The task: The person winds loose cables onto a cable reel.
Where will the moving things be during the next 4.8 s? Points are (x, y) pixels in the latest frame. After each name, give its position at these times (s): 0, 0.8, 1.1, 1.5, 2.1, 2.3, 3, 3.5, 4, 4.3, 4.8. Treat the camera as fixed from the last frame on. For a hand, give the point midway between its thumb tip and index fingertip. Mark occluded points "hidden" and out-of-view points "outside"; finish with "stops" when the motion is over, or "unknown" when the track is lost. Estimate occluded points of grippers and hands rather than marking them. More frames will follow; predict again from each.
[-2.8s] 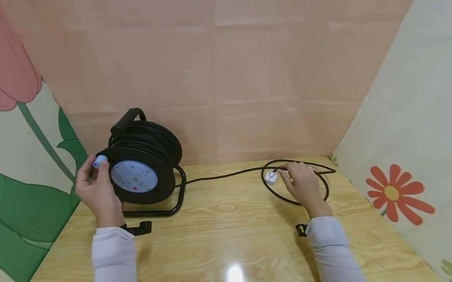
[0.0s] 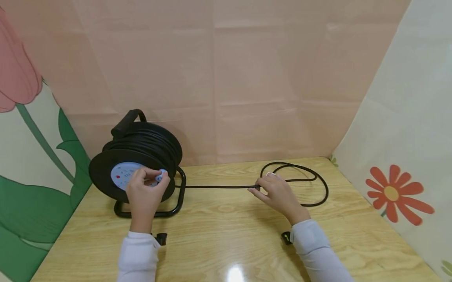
black cable with white plug: (258, 186) (255, 191) (250, 184) (265, 166) (266, 170) (266, 172) (264, 181) (269, 193) (273, 198) (266, 189) (274, 174)
left hand: (174, 174) (178, 180) (179, 183) (179, 192) (171, 202) (168, 203) (154, 205) (148, 205) stops
right hand: (264, 191) (261, 196) (256, 188) (242, 183) (223, 191) (219, 191) (204, 191) (199, 194) (214, 196) (238, 196) (291, 172)

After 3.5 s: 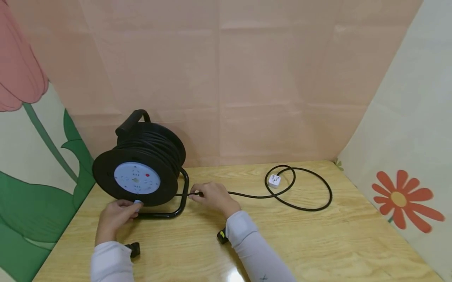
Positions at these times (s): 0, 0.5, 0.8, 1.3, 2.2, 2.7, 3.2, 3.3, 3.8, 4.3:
black cable with white plug: (273, 196) (276, 201) (270, 192) (278, 177) (286, 176) (285, 169) (284, 167) (283, 167) (276, 171) (270, 176)
left hand: (150, 206) (148, 205) (149, 206) (148, 205) (140, 201) (137, 200) (132, 197) (131, 196) (120, 190) (114, 184)
right hand: (201, 196) (216, 198) (241, 198) (295, 174) (304, 173) (298, 170) (293, 169) (292, 169) (284, 174) (276, 180)

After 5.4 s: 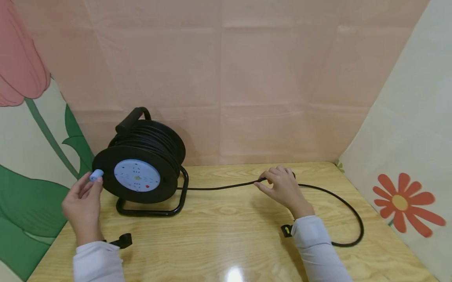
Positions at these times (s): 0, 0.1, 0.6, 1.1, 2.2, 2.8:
black cable with white plug: (262, 179) (262, 180) (260, 181) (252, 184) (271, 182) hidden
left hand: (108, 175) (108, 173) (110, 171) (110, 167) (122, 156) unknown
right hand: (269, 184) (268, 184) (268, 184) (261, 186) (241, 180) unknown

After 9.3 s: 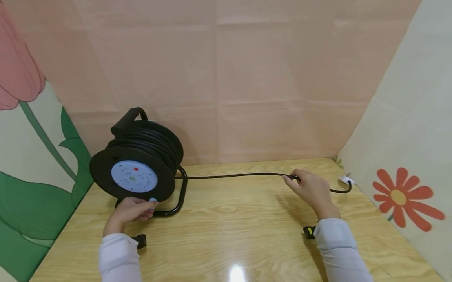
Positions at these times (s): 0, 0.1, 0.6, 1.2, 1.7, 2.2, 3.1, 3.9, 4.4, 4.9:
black cable with white plug: (266, 174) (266, 173) (261, 174) (258, 177) (250, 180) (250, 179) (247, 183) (242, 188) (240, 188) (237, 182)
left hand: (166, 206) (166, 206) (159, 206) (149, 204) (136, 197) (124, 188) (109, 179) (106, 172) (104, 168) (103, 163)
right hand: (298, 179) (298, 180) (303, 178) (308, 180) (310, 183) (308, 183) (310, 186) (306, 194) (302, 195) (296, 185)

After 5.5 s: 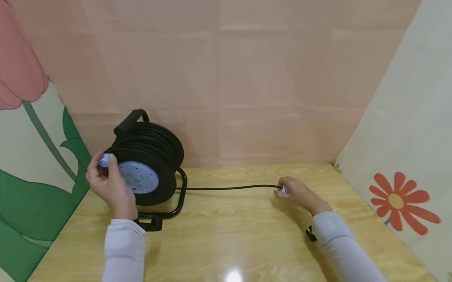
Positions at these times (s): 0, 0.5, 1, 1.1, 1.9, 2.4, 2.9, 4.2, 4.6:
black cable with white plug: (233, 188) (227, 187) (225, 188) (223, 188) (215, 188) (208, 191) (203, 191) (189, 194) (184, 194)
left hand: (119, 153) (140, 152) (148, 153) (153, 154) (181, 174) (186, 187) (183, 195) (164, 206) (159, 207)
right hand: (288, 192) (280, 190) (276, 190) (273, 189) (250, 189) (238, 193) (227, 192) (201, 196) (198, 196)

